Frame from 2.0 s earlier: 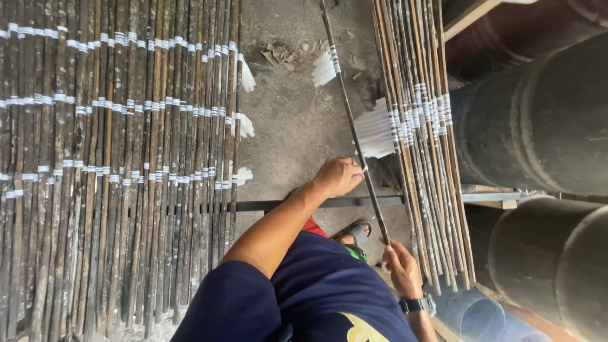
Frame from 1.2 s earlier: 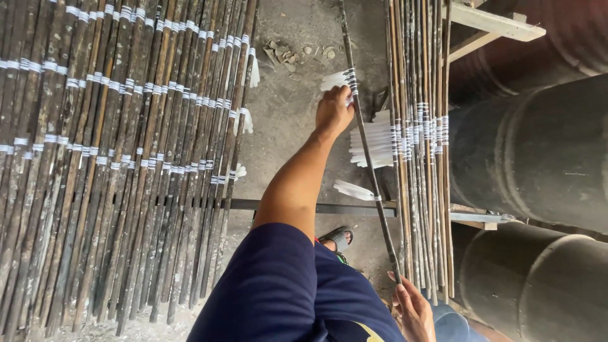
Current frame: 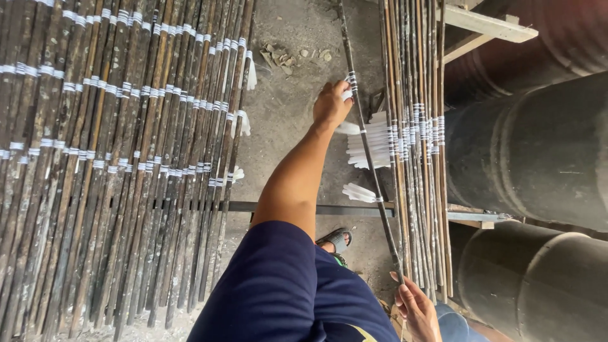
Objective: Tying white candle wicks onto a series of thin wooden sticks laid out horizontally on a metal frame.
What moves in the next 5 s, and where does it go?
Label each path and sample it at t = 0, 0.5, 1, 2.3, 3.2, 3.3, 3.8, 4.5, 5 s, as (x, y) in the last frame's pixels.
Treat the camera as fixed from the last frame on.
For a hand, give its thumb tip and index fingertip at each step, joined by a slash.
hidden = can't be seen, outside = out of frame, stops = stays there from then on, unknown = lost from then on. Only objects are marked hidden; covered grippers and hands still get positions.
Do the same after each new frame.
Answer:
dark wooden stick with white candles: (363, 130) (362, 131) (362, 133) (362, 133) (359, 133) (362, 132) (361, 135) (348, 148) (275, 127)
left hand: (350, 99)/(348, 89) (352, 108)/(348, 105) (356, 133)/(354, 133) (355, 146)/(354, 144) (348, 124)/(358, 115) (350, 120)/(356, 119) (346, 97)/(347, 79) (359, 281)/(356, 282) (269, 268)/(268, 263)
right hand: (403, 286)/(392, 274) (402, 284)/(391, 274) (403, 283)/(391, 273) (403, 285)/(392, 276) (397, 285)/(387, 275) (398, 284)/(387, 273) (395, 285)/(383, 275) (367, 292)/(359, 275) (356, 326)/(354, 322)

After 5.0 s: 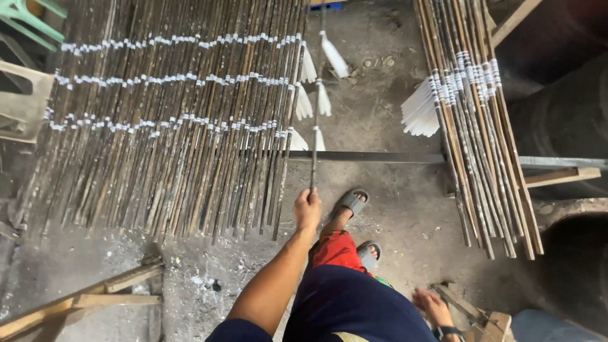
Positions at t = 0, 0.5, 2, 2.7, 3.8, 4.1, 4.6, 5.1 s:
dark wooden stick with white candles: (318, 85) (304, 88) stops
grey-brown wooden stick with white candles: hidden hidden (431, 84) (425, 69) (419, 59) stops
left hand: (315, 193)/(316, 193) (294, 209)/(296, 183) (438, 102)/(435, 116) (424, 91)/(426, 86) (423, 103)/(418, 109) (420, 115)/(417, 122) (410, 61)/(407, 51) (410, 66)/(411, 55)
right hand: (420, 292)/(420, 292) (419, 327)/(417, 314) (448, 211)/(458, 200) (453, 174)/(460, 172) (441, 156)/(436, 154) (436, 150)/(430, 148) (436, 153)/(428, 151) (438, 156)/(430, 154)

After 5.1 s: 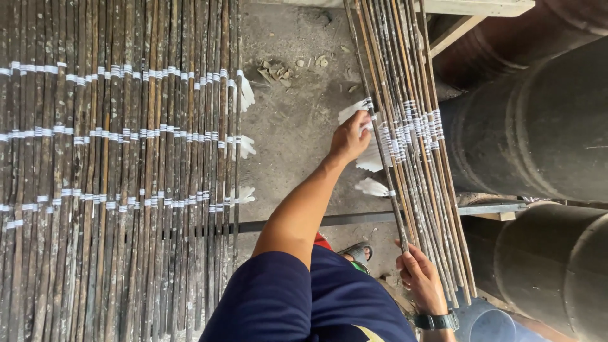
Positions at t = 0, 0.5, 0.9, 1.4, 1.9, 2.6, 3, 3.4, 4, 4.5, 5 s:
grey-brown wooden stick with white candles: (375, 126) (376, 124) (377, 127) (376, 123) (376, 124) (376, 126) (376, 128) (373, 131) (358, 128) (316, 120) (249, 126)
left hand: (366, 129)/(367, 117) (363, 127)/(364, 126) (364, 136)/(366, 124) (357, 96)/(359, 88) (357, 93)/(355, 90) (364, 131)/(365, 131) (355, 112)/(363, 99) (362, 134)/(368, 131) (362, 200)/(353, 204) (316, 249)/(316, 252) (270, 269)/(262, 266)
right hand: (406, 253)/(395, 242) (406, 261)/(395, 249) (406, 259)/(395, 247) (405, 264)/(393, 250) (404, 263)/(394, 250) (404, 265)/(394, 251) (403, 268)/(392, 255) (401, 268)/(390, 256) (379, 266)/(375, 249) (411, 280)/(416, 265) (429, 291)/(431, 269)

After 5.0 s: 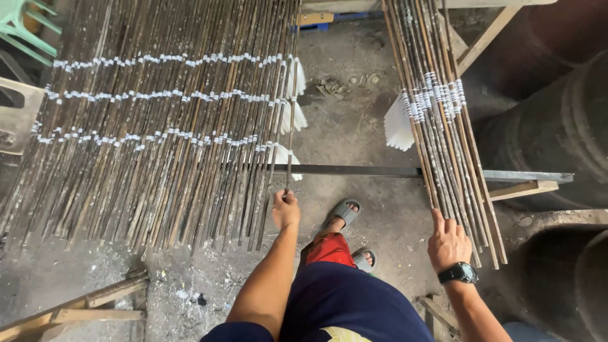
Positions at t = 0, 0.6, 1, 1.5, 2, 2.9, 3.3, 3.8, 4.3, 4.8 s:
light brown wooden stick with white candles: (411, 116) (399, 112) (401, 100) (404, 93) (406, 90) (401, 89) stops
left hand: (290, 194)/(285, 194) (278, 199)/(282, 180) (355, 136)/(356, 135) (396, 108)/(392, 92) (400, 104)/(394, 87) (386, 121)/(395, 127) (386, 86)/(384, 79) (386, 87)/(379, 86) (385, 93)/(386, 90) (392, 120)/(397, 120)
right hand: (436, 235)/(437, 211) (418, 232)/(421, 217) (427, 215)/(420, 206) (432, 207)/(426, 203) (432, 199)/(428, 195) (430, 203)/(426, 197) (425, 204)/(422, 198) (423, 201)/(419, 195) (427, 203)/(425, 197) (427, 198)/(424, 192)

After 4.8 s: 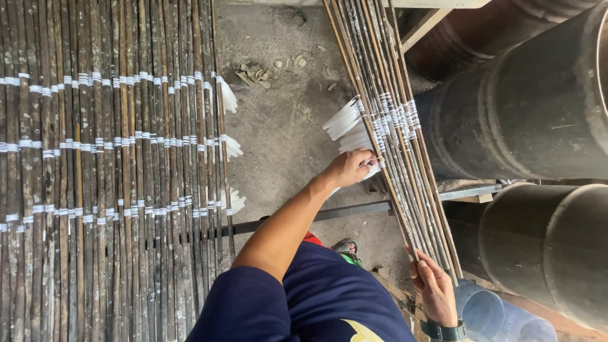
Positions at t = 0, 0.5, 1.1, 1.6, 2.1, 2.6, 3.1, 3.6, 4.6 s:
left hand: (368, 167)/(372, 164) (365, 178)/(373, 184) (348, 111)/(349, 96) (336, 76)/(337, 78) (345, 123)/(352, 114) (350, 120)/(345, 122) (342, 108)/(341, 109) (322, 72)/(315, 66) (342, 138)/(349, 131)
right hand: (422, 263)/(413, 251) (418, 262)/(408, 249) (422, 266)/(414, 252) (422, 271)/(409, 260) (420, 269)/(408, 257) (421, 271)/(408, 259) (421, 274)/(408, 261) (423, 277)/(409, 265) (424, 273)/(412, 261)

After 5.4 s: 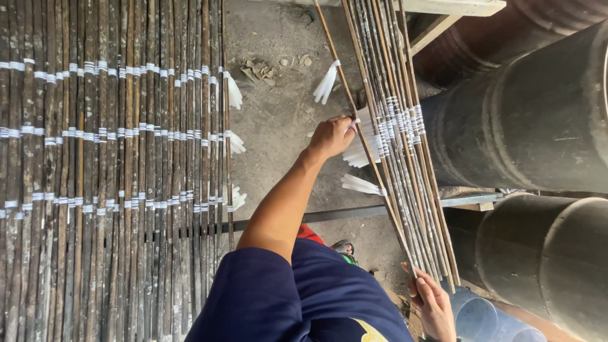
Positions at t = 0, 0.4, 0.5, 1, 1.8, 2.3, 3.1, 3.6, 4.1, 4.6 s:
light brown wooden stick with white candles: (357, 122) (350, 123) (348, 126) (309, 127) (234, 128) (228, 131) stops
brown wooden stick with white candles: hidden hidden hidden (380, 139) (380, 139) (379, 141) (372, 143) (370, 146) (369, 141) (373, 134)
left hand: (352, 128)/(346, 133) (341, 144)/(335, 143) (358, 175)/(346, 181) (328, 260)/(327, 265) (271, 295)/(267, 267) (269, 299)/(264, 268) (375, 175)/(376, 170) (395, 161)/(392, 166) (368, 151)/(375, 143) (377, 152)/(373, 148)
right hand: (420, 278)/(407, 265) (400, 278)/(389, 265) (394, 279)/(383, 265) (392, 289)/(386, 276) (447, 316)/(445, 296) (443, 310)/(443, 293) (420, 285)/(421, 277) (409, 274)/(416, 265) (410, 268)/(410, 261) (418, 257)/(415, 252)

